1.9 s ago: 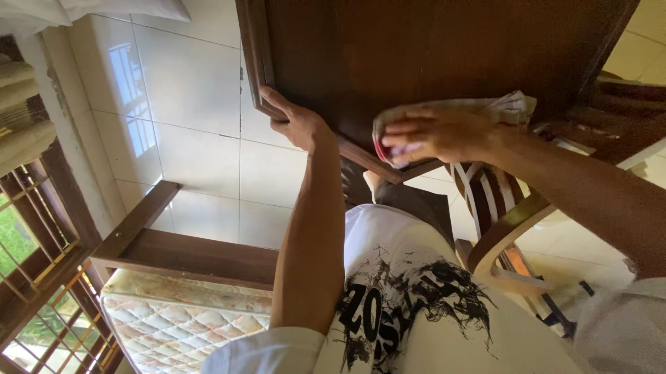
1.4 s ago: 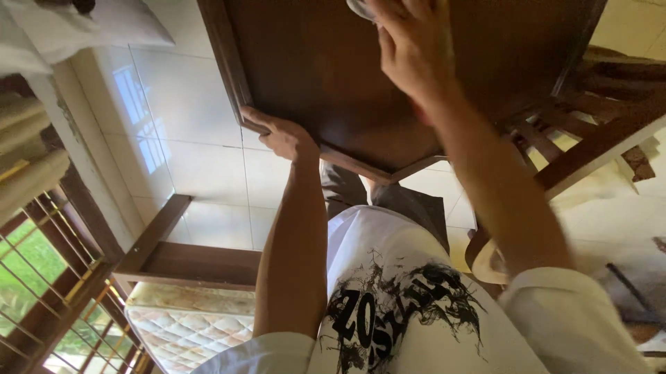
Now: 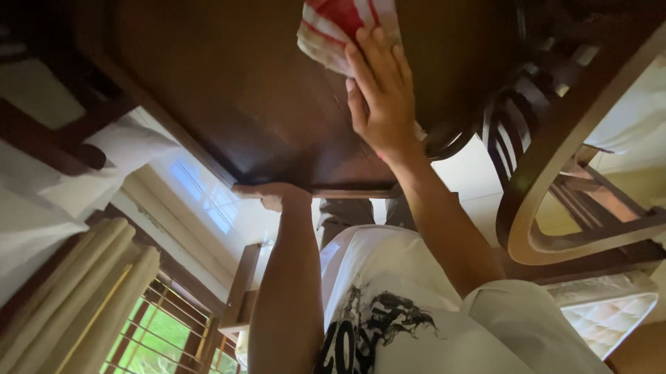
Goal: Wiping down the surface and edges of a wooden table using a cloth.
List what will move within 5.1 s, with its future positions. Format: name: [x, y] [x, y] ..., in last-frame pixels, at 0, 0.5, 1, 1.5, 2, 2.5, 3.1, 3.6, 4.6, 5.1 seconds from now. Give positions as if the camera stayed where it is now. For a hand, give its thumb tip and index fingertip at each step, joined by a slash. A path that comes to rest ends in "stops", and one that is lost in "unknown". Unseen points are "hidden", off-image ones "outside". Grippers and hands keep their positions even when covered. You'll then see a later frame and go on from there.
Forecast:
red and white striped cloth: [361, 47] [373, 84] [388, 31] [377, 62] [401, 10] [404, 34] [484, 24] [430, 4] [389, 32] [368, 47]
left hand: [235, 181]/[269, 189] [235, 187]/[264, 194] [235, 194]/[268, 192] [233, 199]/[266, 198] [233, 203]/[266, 202] [230, 205]/[258, 208] [227, 209]/[258, 213] [232, 208]/[260, 218] [234, 202]/[262, 205] [233, 197]/[261, 200]
right hand: [349, 79]/[346, 44] [354, 120]/[358, 90] [378, 75]/[374, 42] [366, 95]/[366, 64] [389, 35]/outside [393, 81]/[400, 29] outside [427, 31]/outside unknown

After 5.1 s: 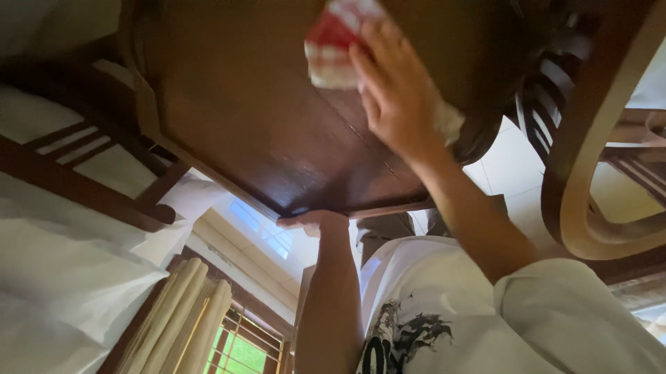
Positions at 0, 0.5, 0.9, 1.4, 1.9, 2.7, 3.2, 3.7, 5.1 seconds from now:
red and white striped cloth: [366, 64] [362, 34] [384, 31] [409, 27] [380, 25] [334, 23] [356, 87] [301, 46] [296, 63]
right hand: [369, 82]/[354, 48] [365, 59]/[353, 23] unknown

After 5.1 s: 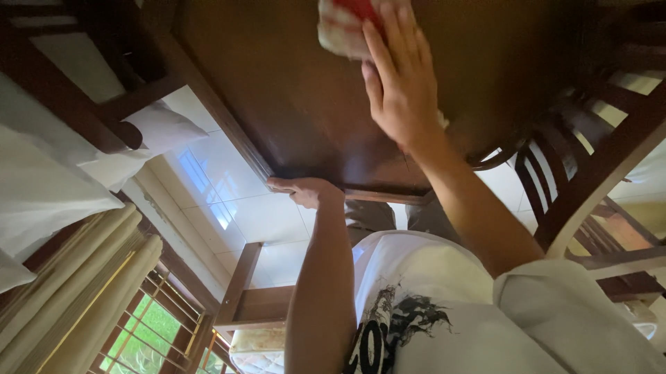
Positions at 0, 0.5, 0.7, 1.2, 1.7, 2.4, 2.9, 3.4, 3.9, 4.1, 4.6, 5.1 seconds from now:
red and white striped cloth: [369, 31] [385, 99] [373, 115] [393, 70] [371, 114] [386, 68] [408, 73] [353, 74] [337, 79] [366, 11] [285, 83] [298, 117]
left hand: [266, 183]/[298, 188] [270, 177]/[296, 191] [270, 174]/[296, 189] [271, 176]/[300, 186] [270, 180]/[302, 186] [271, 180]/[301, 187] [273, 182]/[303, 186] [274, 178]/[302, 184] [273, 174]/[304, 181] [273, 176]/[304, 180] [273, 175]/[300, 178] [278, 163]/[309, 170]
right hand: [366, 65]/[368, 25] [367, 142]/[371, 115] [371, 150]/[358, 134] [365, 90]/[373, 47] [352, 142]/[349, 109] [355, 87]/[361, 43] [380, 98]/[385, 58] [331, 102]/[325, 61] [321, 105]/[307, 72] [325, 19]/outside [273, 113]/[255, 79] [292, 144]/[271, 129]

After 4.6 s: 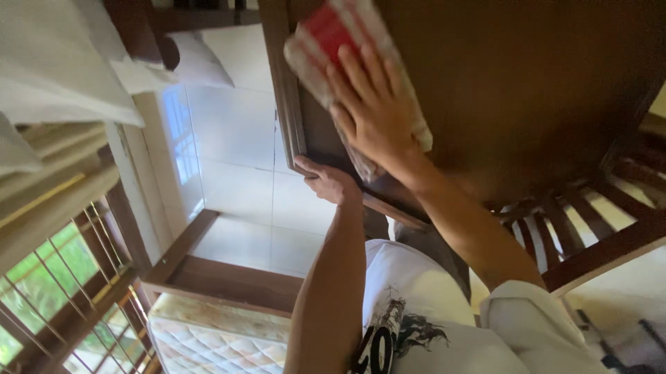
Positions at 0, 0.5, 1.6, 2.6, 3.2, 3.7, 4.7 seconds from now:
red and white striped cloth: [356, 83] [351, 118] [312, 37] [301, 47] [315, 74] [313, 37] [306, 24]
left hand: [298, 161]/[313, 171] [304, 150]/[324, 166] [321, 154]/[336, 167] [315, 157]/[335, 169] [318, 164]/[336, 163] [330, 183]/[352, 169] [335, 182]/[358, 175]
right hand: [332, 106]/[330, 67] [332, 140]/[320, 118] [289, 48]/[276, 12] [276, 43]/[281, 27] [295, 80]/[282, 49] [283, 37]/[283, 19] [284, 27]/outside

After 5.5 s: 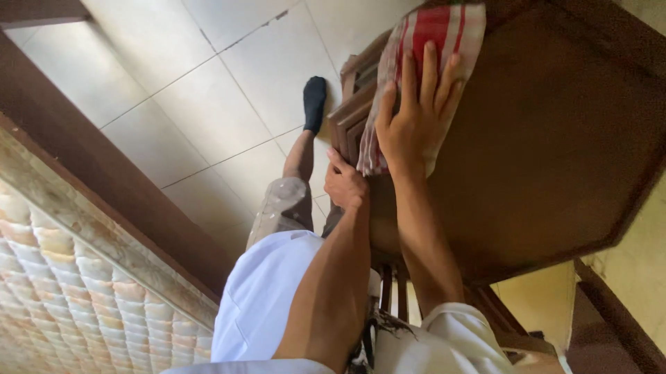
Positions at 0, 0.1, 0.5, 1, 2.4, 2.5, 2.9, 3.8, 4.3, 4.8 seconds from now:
red and white striped cloth: [425, 83] [436, 73] [489, 44] [418, 94] [440, 73] [463, 61] [441, 73] [450, 71] [409, 94] [384, 81]
left hand: [327, 152]/[341, 159] [327, 152]/[340, 158] [327, 152]/[340, 159] [329, 154]/[342, 162] [330, 153]/[343, 158] [330, 153]/[343, 157] [331, 153]/[344, 157] [329, 153]/[341, 154] [333, 152]/[348, 166] [327, 101]/[343, 91]
right hand: [394, 84]/[409, 53] [412, 72]/[428, 38] [475, 18]/outside [388, 92]/[403, 61] [412, 75]/[424, 33] [437, 54]/[452, 10] [411, 70]/[427, 31] [441, 43]/[451, 16] [384, 89]/[399, 46] [345, 77]/[362, 43]

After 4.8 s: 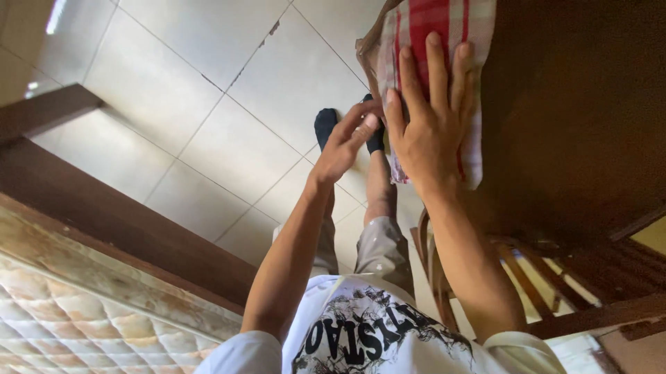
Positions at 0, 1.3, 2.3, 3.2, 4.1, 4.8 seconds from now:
red and white striped cloth: [435, 83] [428, 101] [428, 116] [433, 146] [437, 170] [435, 174]
left hand: [374, 119]/[385, 105] [328, 73]/[377, 80] [334, 67]/[371, 84] [348, 74]/[366, 78] [392, 80]/[368, 84] [405, 80]/[367, 87]
right hand: [392, 91]/[404, 52] [395, 112]/[394, 88] [407, 119]/[399, 90] [412, 153]/[408, 131] [416, 174]/[408, 157] [412, 181]/[406, 166]

